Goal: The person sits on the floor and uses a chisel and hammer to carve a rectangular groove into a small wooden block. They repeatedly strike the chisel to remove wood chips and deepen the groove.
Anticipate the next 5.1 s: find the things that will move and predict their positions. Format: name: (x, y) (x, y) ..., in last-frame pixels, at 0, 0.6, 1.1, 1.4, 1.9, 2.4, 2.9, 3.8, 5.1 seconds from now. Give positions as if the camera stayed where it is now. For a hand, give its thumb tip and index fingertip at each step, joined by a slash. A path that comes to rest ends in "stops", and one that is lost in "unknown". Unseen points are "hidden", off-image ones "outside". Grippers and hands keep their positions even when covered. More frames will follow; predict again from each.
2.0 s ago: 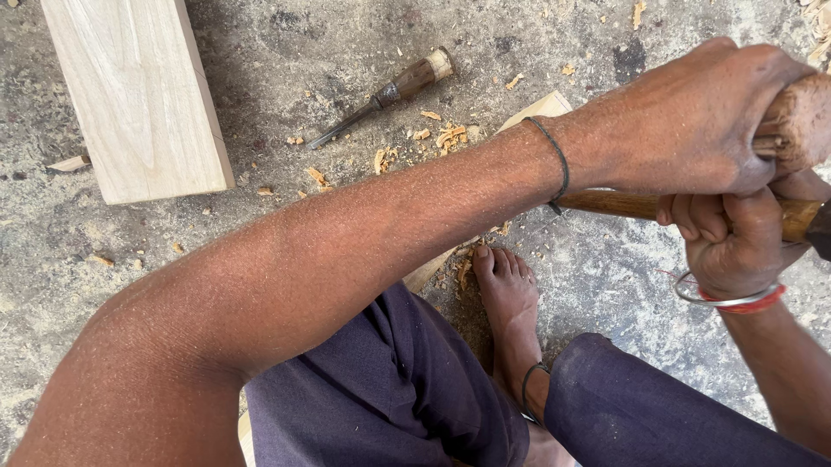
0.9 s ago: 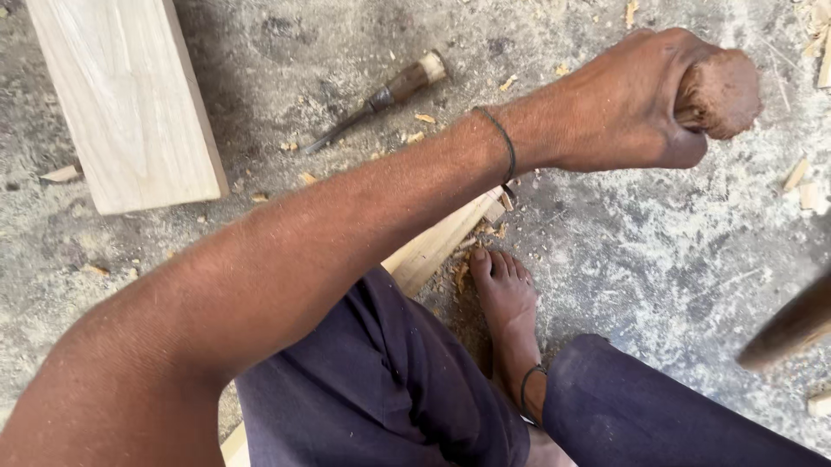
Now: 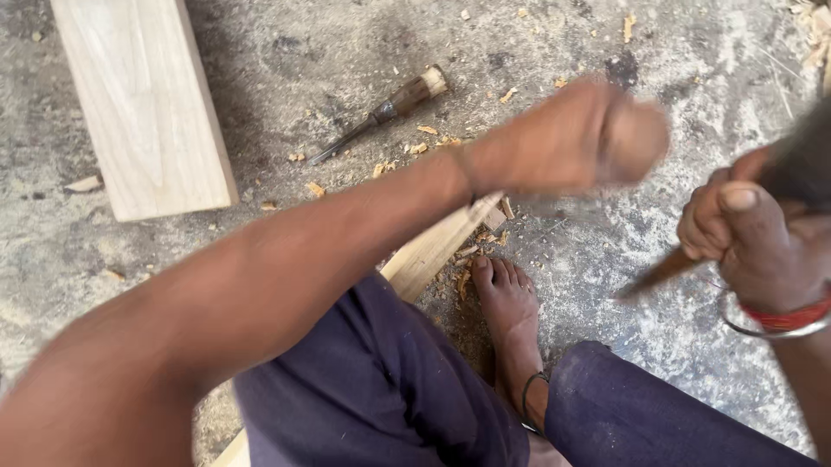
wide chisel with reddish-brown handle: (634, 137) (737, 100) (753, 126) (760, 126) (762, 121) (746, 132) (706, 112) (664, 117) (657, 131)
adze-style hammer with wooden handle: (753, 208) (725, 249) (724, 248) (725, 248) (725, 247) (768, 315) (793, 328) (777, 236) (764, 189)
left hand: (664, 174)/(654, 141) (719, 156)/(717, 108) (743, 178)/(747, 133) (741, 180)/(745, 138) (746, 177)/(755, 112) (722, 182)/(755, 104) (669, 169)/(713, 105) (681, 162)/(691, 100) (639, 179)/(655, 152)
right hand: (524, 245)/(526, 227) (752, 203)/(743, 212) (759, 207)/(746, 222) (756, 209)/(745, 227) (751, 203)/(742, 229) (495, 293)/(490, 270) (483, 279)/(492, 263) (486, 282)/(480, 259) (488, 284)/(483, 260)

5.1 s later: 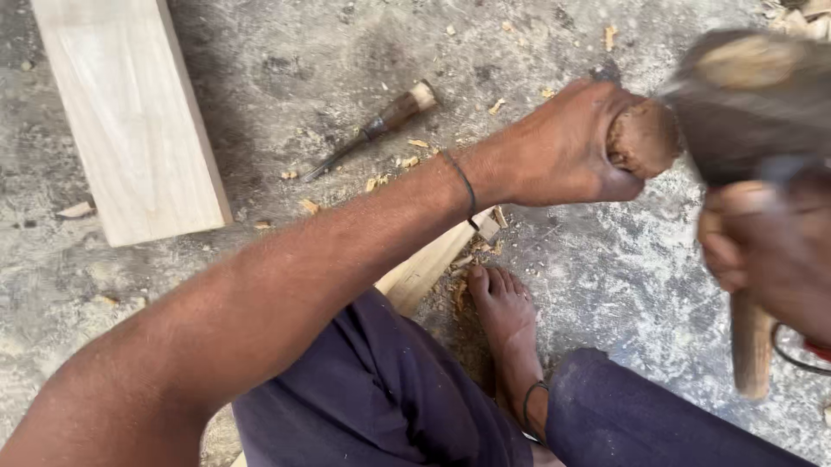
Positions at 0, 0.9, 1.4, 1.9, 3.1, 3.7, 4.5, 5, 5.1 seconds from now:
wide chisel with reddish-brown handle: (643, 137) (648, 158) (720, 118) (717, 114) (638, 101) (674, 88) (479, 110) (433, 143) (433, 143)
narrow chisel with pale-topped handle: (373, 130) (373, 130) (373, 130) (373, 130) (373, 130) (373, 130) (362, 142) outside outside
adze-style hammer with wooden handle: (750, 188) (764, 241) (744, 328) (764, 316) (785, 269) (730, 211) (721, 240) stops
left hand: (628, 185)/(642, 157) (666, 179)/(662, 139) (699, 174)/(722, 84) (698, 162)/(725, 79) (628, 144)/(644, 108) (711, 98)/(668, 103) (460, 103)/(454, 79) (504, 34)/outside (551, 13)/outside
right hand: (485, 292)/(479, 268) (477, 290)/(482, 270) (488, 293)/(480, 269) (492, 297)/(482, 271) (481, 263)/(489, 245) (691, 169)/(688, 208) (676, 204)/(666, 229) (670, 200)/(661, 225) (668, 201)/(660, 228)

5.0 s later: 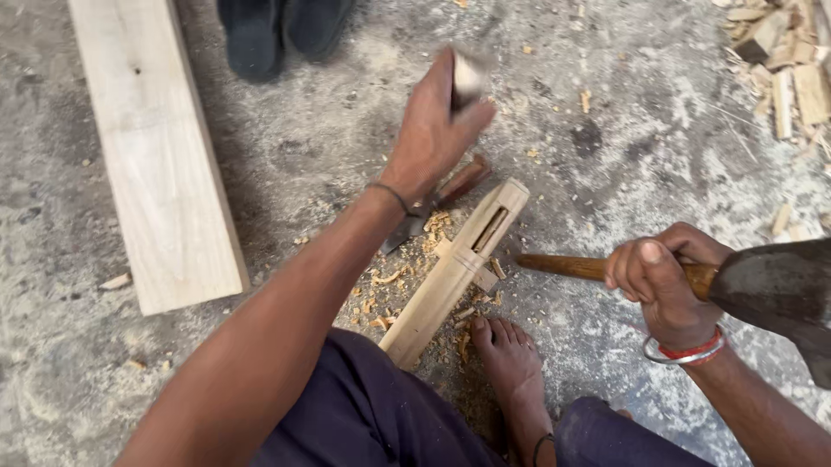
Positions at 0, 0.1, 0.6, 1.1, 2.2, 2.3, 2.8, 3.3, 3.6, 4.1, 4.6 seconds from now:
narrow chisel with pale-topped handle: (465, 80) (494, 75) (546, 126) (562, 136) (591, 145) (598, 145) (586, 170) (572, 188) (574, 187) (559, 206) (598, 155)
adze-style hammer with wooden handle: (708, 280) (707, 283) (707, 292) (700, 293) (708, 284) (733, 259) (805, 221) (752, 194) (790, 240) (777, 195) (723, 248)
left hand: (488, 106)/(478, 72) (521, 93)/(510, 45) (582, 145)/(562, 99) (601, 159)/(590, 143) (629, 173)/(621, 119) (635, 177)/(627, 118) (617, 210)/(622, 160) (604, 218)/(603, 185) (611, 221)/(606, 171) (592, 236)/(584, 215) (628, 194)/(608, 199)
right hand: (654, 246)/(651, 270) (653, 248)/(650, 273) (654, 256)/(649, 283) (568, 269)/(580, 269) (488, 342)/(486, 316) (489, 342)/(483, 315) (491, 344)/(486, 321) (496, 339)/(489, 319) (497, 341)/(490, 321) (501, 340)/(499, 322) (653, 236)/(660, 247)

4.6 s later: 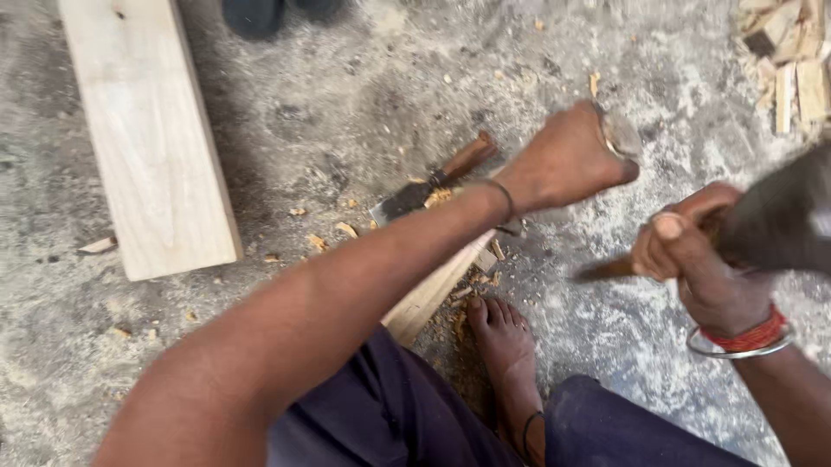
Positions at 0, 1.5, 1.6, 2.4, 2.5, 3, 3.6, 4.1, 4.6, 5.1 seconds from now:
narrow chisel with pale-topped handle: (618, 135) (567, 89) (567, 86) (588, 83) (585, 86) (574, 108) (570, 136) (609, 120) (565, 82) (540, 82)
adze-style hammer with wooden handle: (727, 236) (710, 273) (709, 273) (724, 274) (750, 282) (778, 286) (748, 210) (733, 222) (706, 254) (744, 261)
left hand: (633, 179)/(613, 184) (616, 120)/(599, 121) (618, 118)/(601, 119) (632, 115)/(624, 98) (622, 122)/(613, 112) (618, 135)/(602, 105) (605, 159)/(592, 135) (626, 163)/(603, 158) (612, 112)/(599, 91) (586, 108)/(572, 96)
right hand: (659, 221)/(664, 233) (666, 241)/(665, 273) (668, 240)/(667, 271) (484, 325)/(477, 302) (487, 324)/(482, 304) (490, 322)/(485, 301) (500, 324)/(494, 301) (654, 218)/(660, 221) (664, 235)/(665, 258) (495, 324)/(487, 303)

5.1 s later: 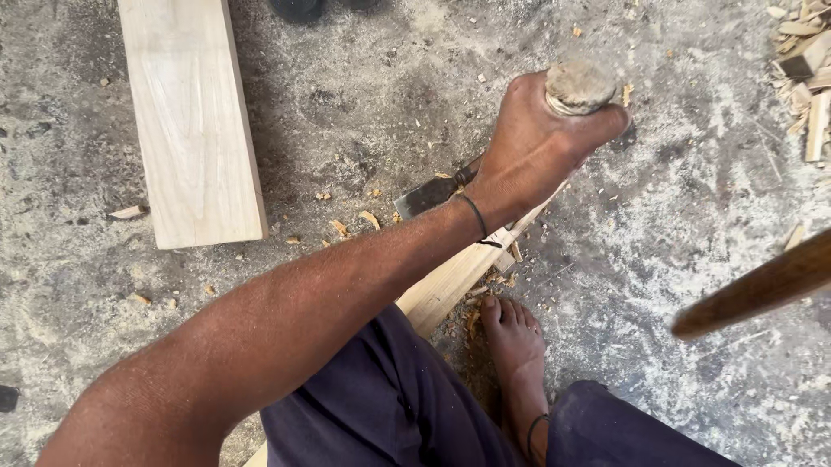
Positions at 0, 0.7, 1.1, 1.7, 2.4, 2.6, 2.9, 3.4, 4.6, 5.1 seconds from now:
narrow chisel with pale-topped handle: (578, 88) (556, 145) (578, 138) (596, 216) (460, 306) (459, 303) (460, 305) (647, 66) (616, 77) (631, 93)
adze-style hammer with wooden handle: (760, 287) (678, 158) (763, 238) (711, 259) (718, 279) (718, 295) (708, 302) (726, 316) (734, 309) (730, 315)
left hand: (623, 118)/(608, 104) (624, 157)/(593, 105) (613, 166)/(603, 143) (628, 235)/(622, 205) (471, 341)/(476, 333) (440, 327)/(465, 339) (452, 308)/(485, 325) (765, 89)/(696, 68) (666, 105)/(632, 54) (652, 131)/(649, 80)
right hand: (500, 327)/(494, 306) (496, 321)/(495, 298) (496, 322)/(493, 299) (486, 324)/(478, 303) (666, 252)/(670, 284) (671, 259)/(668, 288) (655, 272)/(654, 297) (678, 286)/(674, 304) (695, 277)/(699, 307) (527, 288)/(528, 271)

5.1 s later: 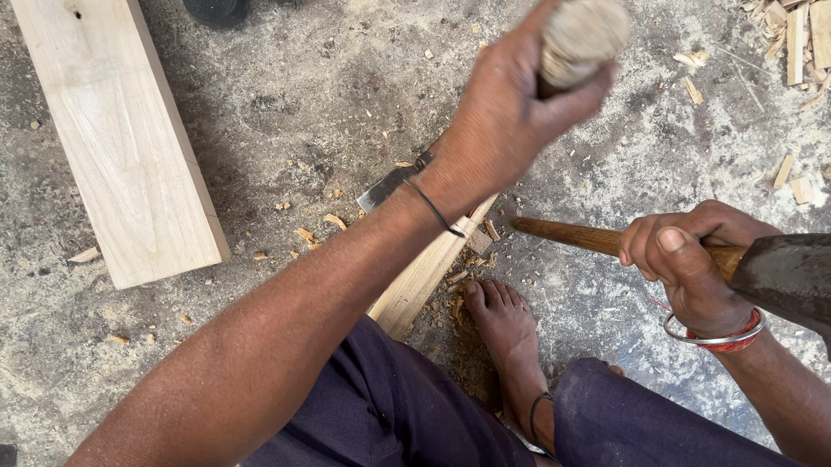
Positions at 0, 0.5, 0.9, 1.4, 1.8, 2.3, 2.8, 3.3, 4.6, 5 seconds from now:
narrow chisel with pale-topped handle: (578, 45) (650, 117) (625, 124) (577, 196) (616, 54) (598, 27) (653, 9) (650, 110) (670, 133) (609, 117)
adze-style hammer with wooden handle: (721, 262) (733, 259) (805, 301) (690, 153) (723, 240) (718, 227) (725, 242) (732, 239) (765, 159) (715, 244)
left hand: (606, 83)/(595, 28) (661, 154)/(675, 76) (630, 156)/(639, 95) (597, 208)/(605, 165) (627, 78)/(623, 56) (599, 58)/(591, 69) (686, 48)/outside (674, 177)/(677, 71) (650, 164)/(664, 101) (627, 116)/(597, 133)
right hand: (513, 264)/(512, 246) (489, 300)/(480, 278) (496, 299)/(486, 276) (510, 252)/(517, 245) (689, 216)/(689, 248) (687, 201)/(687, 235) (696, 216)/(689, 248) (701, 220)/(696, 244) (499, 301)/(495, 281) (696, 188)/(711, 229)

